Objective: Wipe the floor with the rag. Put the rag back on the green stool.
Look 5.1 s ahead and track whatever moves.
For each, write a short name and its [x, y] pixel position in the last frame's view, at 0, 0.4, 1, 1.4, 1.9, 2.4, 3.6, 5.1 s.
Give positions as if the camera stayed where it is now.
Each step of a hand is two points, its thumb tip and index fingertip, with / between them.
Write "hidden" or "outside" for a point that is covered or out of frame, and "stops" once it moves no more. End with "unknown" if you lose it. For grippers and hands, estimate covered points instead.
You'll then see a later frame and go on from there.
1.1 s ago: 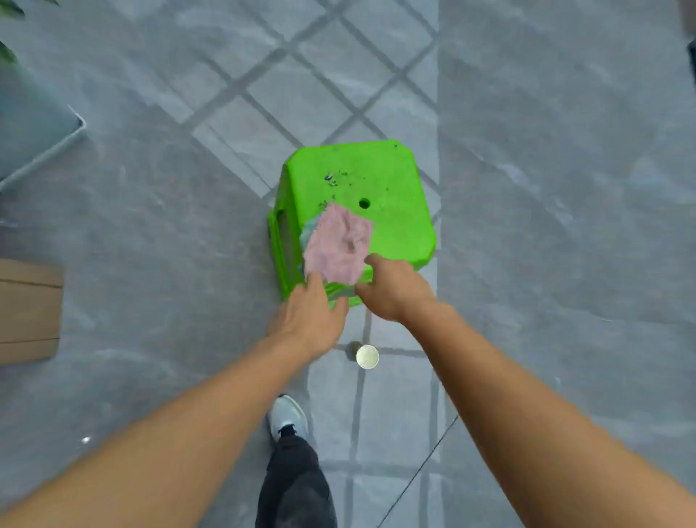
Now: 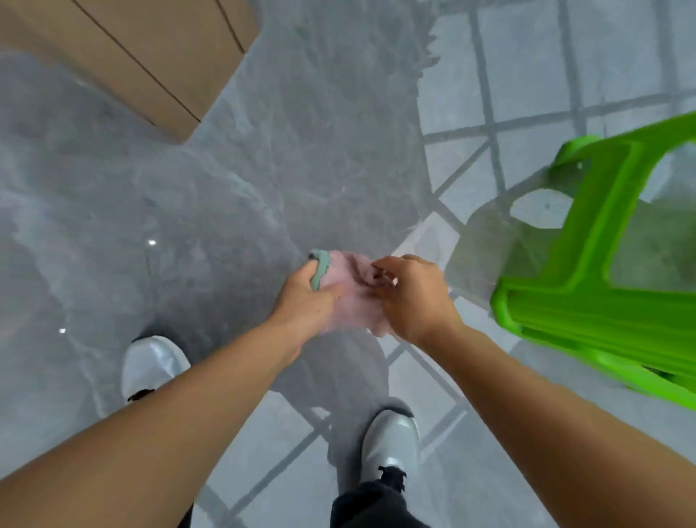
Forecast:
pink and green rag: [350, 290] [263, 123] [264, 124] [298, 128] [183, 202] [177, 225] [42, 89] [510, 257]
left hand: [340, 289]/[342, 271] [225, 152]/[210, 149] [200, 187]/[164, 168] [167, 214]/[137, 186] [134, 211]/[123, 189] [117, 219]/[96, 199] [121, 218]/[104, 200] outside
right hand: [389, 290]/[372, 277] [247, 117]/[254, 74] [226, 122]/[244, 82] [276, 135]/[276, 96] [159, 220]/[144, 186] [163, 253]/[135, 223] [17, 109]/outside [654, 82]/[570, 95]

